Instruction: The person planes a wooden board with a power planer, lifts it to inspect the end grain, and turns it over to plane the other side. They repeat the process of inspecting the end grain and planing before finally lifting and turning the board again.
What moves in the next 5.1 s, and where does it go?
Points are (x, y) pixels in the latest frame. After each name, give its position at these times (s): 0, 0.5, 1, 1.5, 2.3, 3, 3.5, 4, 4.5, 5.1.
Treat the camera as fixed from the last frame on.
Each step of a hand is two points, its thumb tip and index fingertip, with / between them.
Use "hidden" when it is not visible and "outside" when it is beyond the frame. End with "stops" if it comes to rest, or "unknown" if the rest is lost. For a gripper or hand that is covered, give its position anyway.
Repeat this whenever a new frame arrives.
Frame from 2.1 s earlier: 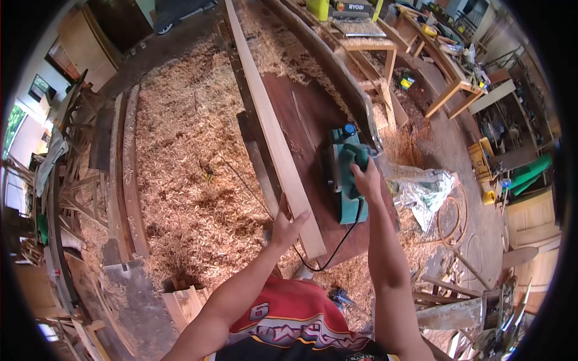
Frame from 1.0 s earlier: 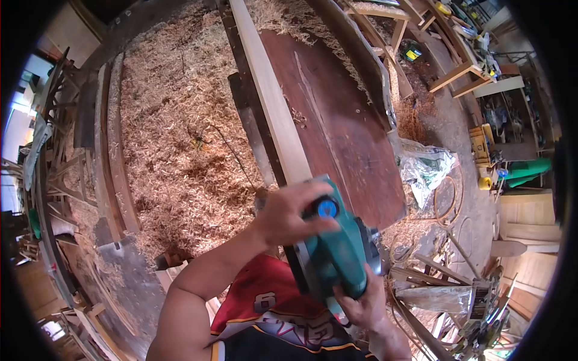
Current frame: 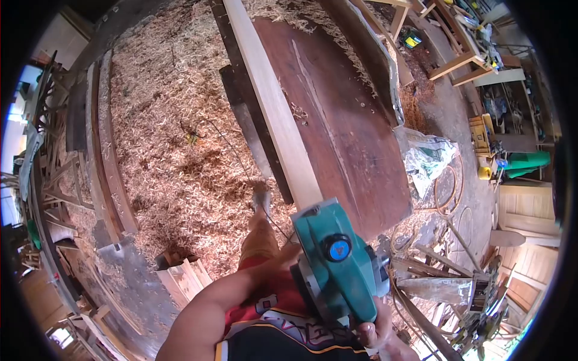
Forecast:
teal electric hand planer: (339, 266) (249, 63) (339, 252) (245, 48) (301, 146) (255, 48) outside outside (338, 241) (237, 17)
black power cord: (275, 226) (275, 226) (251, 145) (177, 115) (207, 196) (212, 120) (195, 100) (145, 65) (310, 263) (207, 113)
left hand: (310, 260)/(309, 256) (243, 204)/(244, 206) (338, 244)/(320, 216) (191, 77)/(208, 82) (216, 148)/(228, 147) (217, 72)/(226, 75) (212, 65)/(218, 62) (162, 29)/(170, 29) (335, 217)/(322, 194) (212, 62)/(217, 62)
right hand: (365, 328)/(356, 308) (240, 5)/(248, 30) (347, 313)/(344, 289) (257, 50)/(263, 70) (312, 214)/(326, 162) (258, 70)/(272, 65) outside outside (337, 303)/(343, 274) (240, 27)/(251, 23)

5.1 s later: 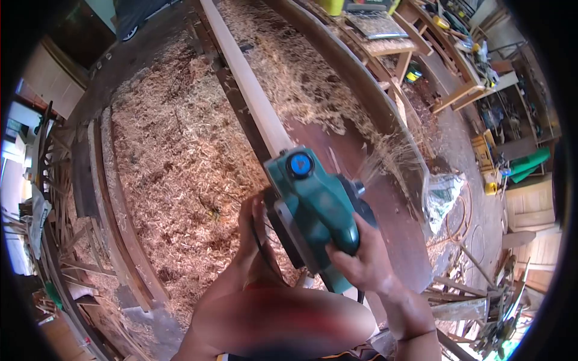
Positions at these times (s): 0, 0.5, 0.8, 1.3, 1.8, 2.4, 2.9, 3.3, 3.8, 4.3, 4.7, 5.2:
teal electric hand planer: (316, 215) (223, 45) (239, 66) (286, 141) (210, 21) (245, 92) (206, 25) (249, 81) (306, 179) (202, 5) (217, 27) (217, 25)
black power cord: (262, 251) (268, 200) (236, 207) (242, 187) (262, 115) (337, 260) (313, 228) (287, 193) (247, 138) stops
left hand: (260, 203)/(262, 197) (265, 185)/(269, 175) (220, 183)/(221, 180) (223, 188)/(226, 181) (257, 112)/(270, 100) (334, 250)/(339, 244) (330, 255)/(341, 246) (195, 37)/(198, 44) (210, 54)/(223, 58) (204, 69)/(221, 71) (211, 19)/(215, 18) (216, 16)/(217, 17)
right hand: (331, 247)/(334, 228) (218, 31)/(224, 34) (242, 77)/(253, 68) (301, 185)/(306, 165) (208, 4)/(216, 15) (251, 98)/(265, 113) (201, 3)/(205, 15) (253, 95)/(262, 94) (313, 230)/(322, 211) outside (218, 28)/(227, 38) (218, 26)/(227, 42)

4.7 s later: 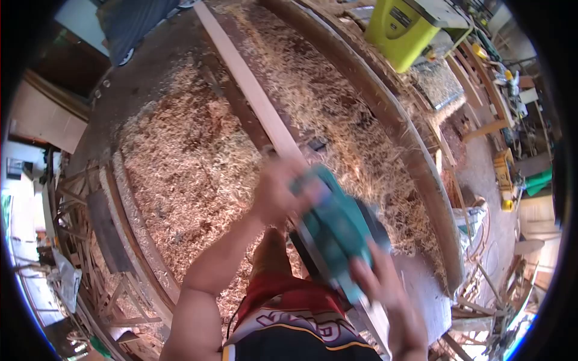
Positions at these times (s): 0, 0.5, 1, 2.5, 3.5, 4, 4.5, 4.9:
teal electric hand planer: (336, 230) (332, 221) (211, 30) (199, 10) (194, 2) outside (207, 15) outside
left hand: (315, 198)/(310, 175) (325, 196)/(318, 180) (205, 101)/(216, 104) (210, 123)/(210, 126) (210, 38)/(209, 33) stops
right hand: (352, 262)/(352, 250) (356, 266)/(353, 257) (203, 10)/(210, 20) (195, 1)/(201, 7) (197, 3)/(201, 3) outside (203, 13)/(215, 21) outside

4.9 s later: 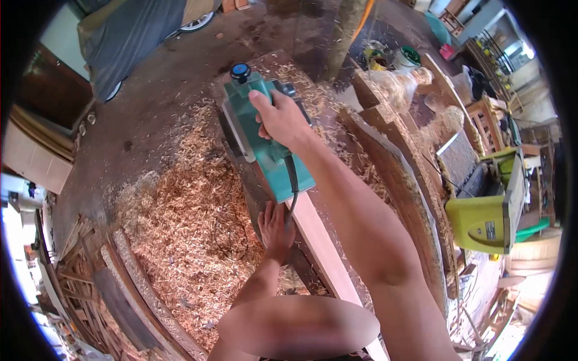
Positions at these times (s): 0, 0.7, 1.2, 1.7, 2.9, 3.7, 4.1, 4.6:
teal electric hand planer: (264, 131) outside outside outside outside stops
long pale wooden board: (321, 244) (321, 244) outside outside outside outside outside hidden
left hand: (289, 216)/(281, 202) (319, 264)/(310, 246) outside outside outside outside outside unknown
right hand: (255, 97)/(262, 115) outside outside outside outside outside outside unknown

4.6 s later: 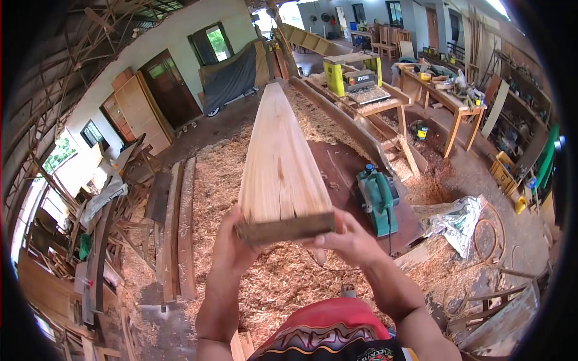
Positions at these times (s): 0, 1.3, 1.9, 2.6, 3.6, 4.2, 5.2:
long pale wooden board: (280, 162) (281, 160) (314, 169) (285, 134) (316, 172) (280, 152) (312, 189)
left hand: (236, 208)/(261, 201) (235, 187)/(262, 180) (324, 247)/(327, 229) (249, 164)/(272, 149) (317, 233)/(325, 230) (237, 181)/(260, 176) (312, 254)/(314, 250)
right hand: (314, 241)/(303, 213) (320, 218)/(306, 195) (348, 243)/(364, 228) (299, 200)/(271, 172) (344, 240)/(361, 234) (308, 213)/(309, 211) (346, 256)/(345, 250)

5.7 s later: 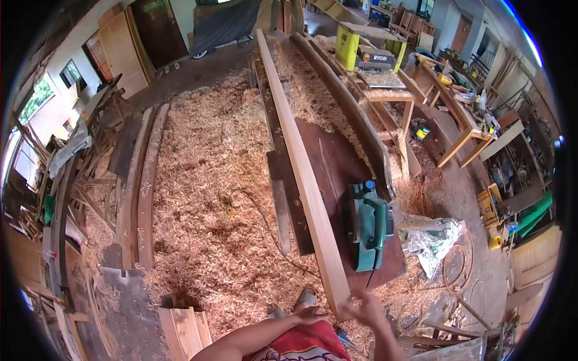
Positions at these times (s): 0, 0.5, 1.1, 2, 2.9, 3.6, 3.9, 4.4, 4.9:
teal electric hand planer: (369, 226) (376, 263) (374, 334) (295, 131) (278, 87) (281, 92) (269, 53) (283, 98) (357, 326)
black power cord: (280, 251) (268, 247) (241, 287) (263, 160) (236, 134) (247, 115) (228, 97) (231, 118) (269, 258)
left hand: (328, 318)/(328, 313) (332, 332)/(337, 315) (291, 343)/(298, 340) (261, 121)/(266, 117) (235, 116)/(238, 117) (246, 111)/(249, 115) (235, 106)/(241, 111) (242, 118)/(242, 122) (263, 196)/(264, 195)
right hand: (349, 299)/(362, 284) (383, 255)/(383, 249) (383, 339)/(388, 337) (287, 110)/(292, 109) (277, 61)/(277, 69) (279, 64)/(279, 74) (265, 34)/(266, 40) (280, 73)/(284, 81) (354, 327)/(372, 326)

